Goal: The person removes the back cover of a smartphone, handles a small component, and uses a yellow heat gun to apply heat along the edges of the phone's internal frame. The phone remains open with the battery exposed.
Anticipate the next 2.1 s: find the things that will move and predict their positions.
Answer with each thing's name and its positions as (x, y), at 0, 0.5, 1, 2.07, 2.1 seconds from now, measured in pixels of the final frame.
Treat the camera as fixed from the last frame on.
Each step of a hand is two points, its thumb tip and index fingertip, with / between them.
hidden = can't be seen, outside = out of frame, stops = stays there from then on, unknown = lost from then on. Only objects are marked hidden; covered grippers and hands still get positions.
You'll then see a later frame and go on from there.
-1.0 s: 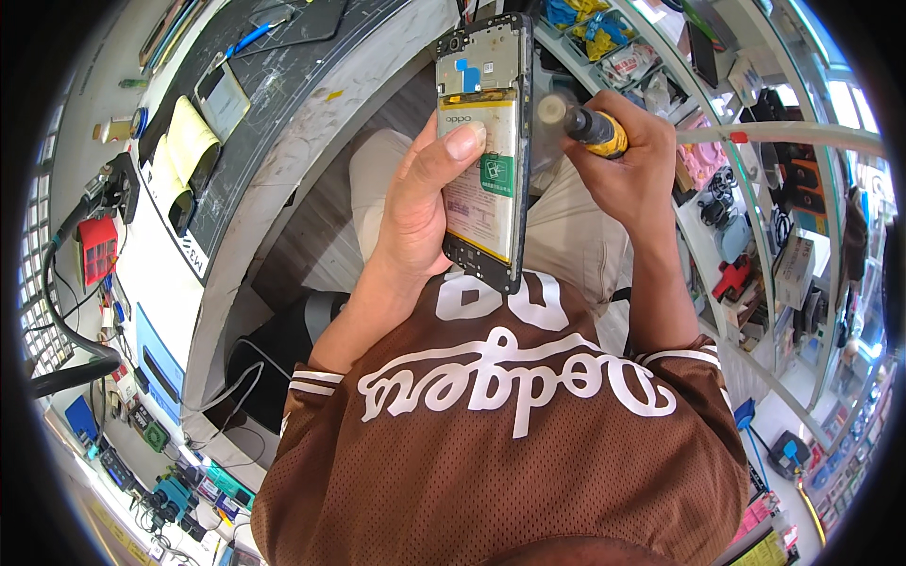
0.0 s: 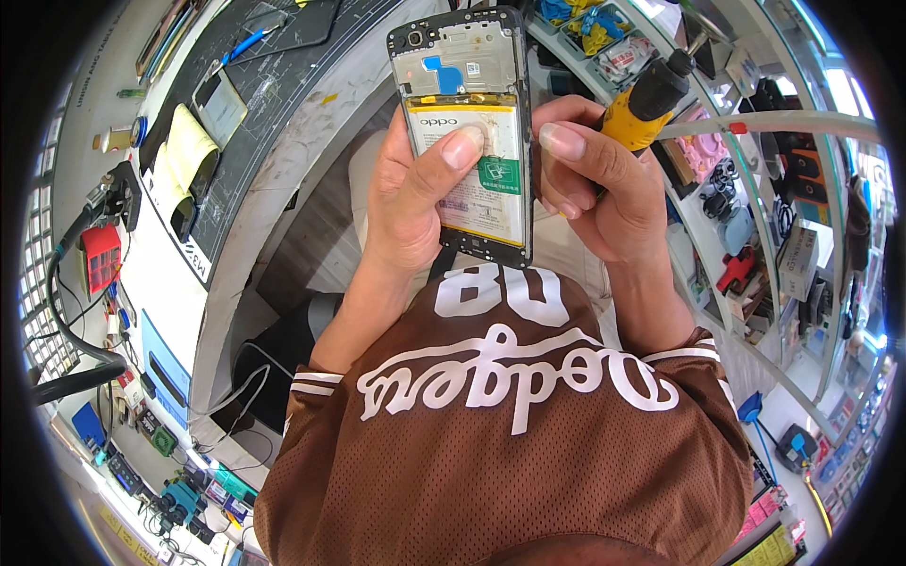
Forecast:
opened smartphone with exposed battery: (466, 139) (471, 147) (478, 157) (442, 149) (432, 145)
yellow and black handheld power tool: (640, 110) (639, 114) (593, 141) (626, 115) (608, 113)
left hand: (459, 142)/(462, 88) (464, 147)/(469, 97) (461, 127)/(489, 124) (415, 118)/(450, 113) (401, 112)/(438, 109)
right hand: (554, 132)/(526, 131) (549, 145)/(535, 144) (549, 145)/(568, 142) (595, 102)/(562, 99) (591, 106)/(554, 98)

